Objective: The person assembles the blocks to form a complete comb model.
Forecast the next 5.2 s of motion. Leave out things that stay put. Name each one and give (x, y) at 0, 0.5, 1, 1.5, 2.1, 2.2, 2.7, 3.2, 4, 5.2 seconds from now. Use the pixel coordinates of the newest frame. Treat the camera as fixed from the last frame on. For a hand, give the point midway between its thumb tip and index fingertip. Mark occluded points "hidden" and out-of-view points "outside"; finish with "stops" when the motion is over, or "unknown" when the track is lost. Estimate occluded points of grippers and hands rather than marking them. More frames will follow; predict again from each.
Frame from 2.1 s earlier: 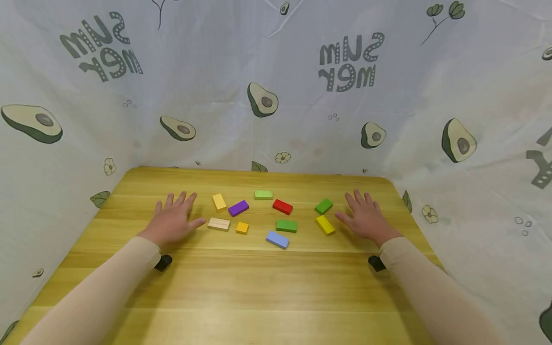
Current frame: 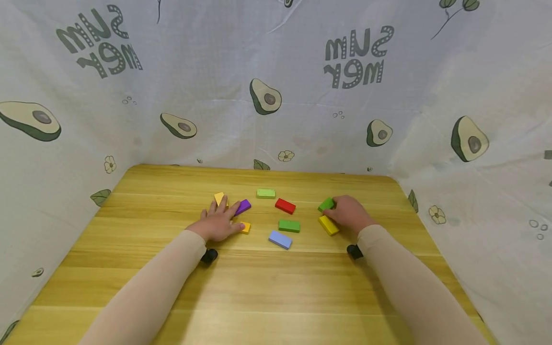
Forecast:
green block: (326, 204) (321, 200) (293, 190) (283, 188) stops
right hand: (340, 207) (333, 202) (305, 190) (295, 189) (294, 190) (294, 192) (296, 203) stops

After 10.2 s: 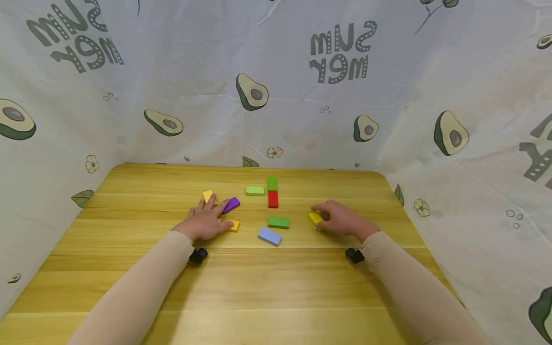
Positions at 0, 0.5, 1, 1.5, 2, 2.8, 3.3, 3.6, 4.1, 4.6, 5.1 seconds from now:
light green block: (254, 191) (254, 191) (254, 191) (257, 191) (253, 197) (260, 207) (264, 213) (268, 215) (271, 216) stops
left hand: (240, 212) (240, 203) (261, 192) (262, 193) (262, 198) (271, 210) (275, 216) (278, 219) (279, 218) stops

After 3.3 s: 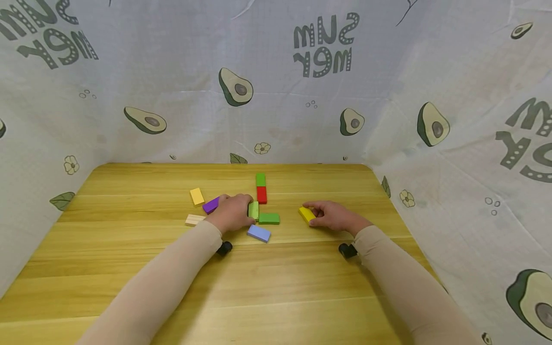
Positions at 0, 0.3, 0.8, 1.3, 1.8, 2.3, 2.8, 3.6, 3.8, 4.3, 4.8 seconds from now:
left hand: (264, 212) (267, 215) (268, 214) (271, 214) (271, 213) (271, 212) (261, 207) (228, 222) stops

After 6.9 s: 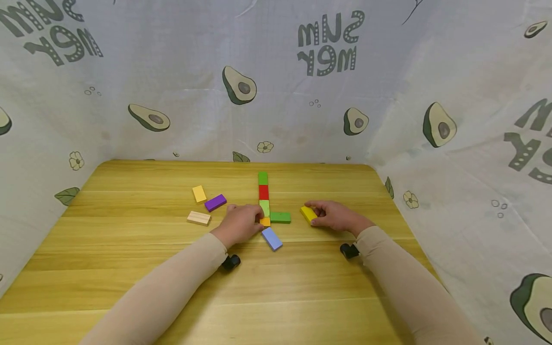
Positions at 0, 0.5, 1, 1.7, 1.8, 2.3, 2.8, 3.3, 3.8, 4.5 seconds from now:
left hand: (273, 225) (274, 226) (274, 225) (273, 223) (272, 221) (282, 238) (284, 242) (284, 242) (276, 242) (277, 241)

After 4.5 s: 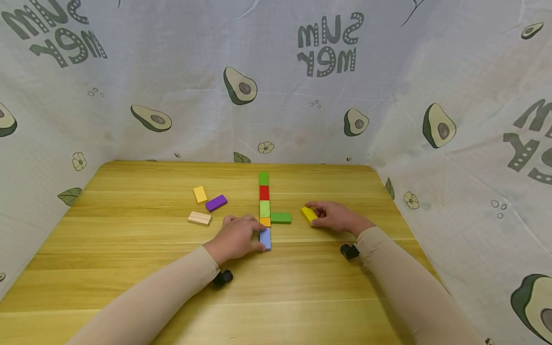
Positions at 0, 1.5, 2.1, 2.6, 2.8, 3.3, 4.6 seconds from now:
left hand: (277, 241) (277, 238) (243, 220) (209, 219) stops

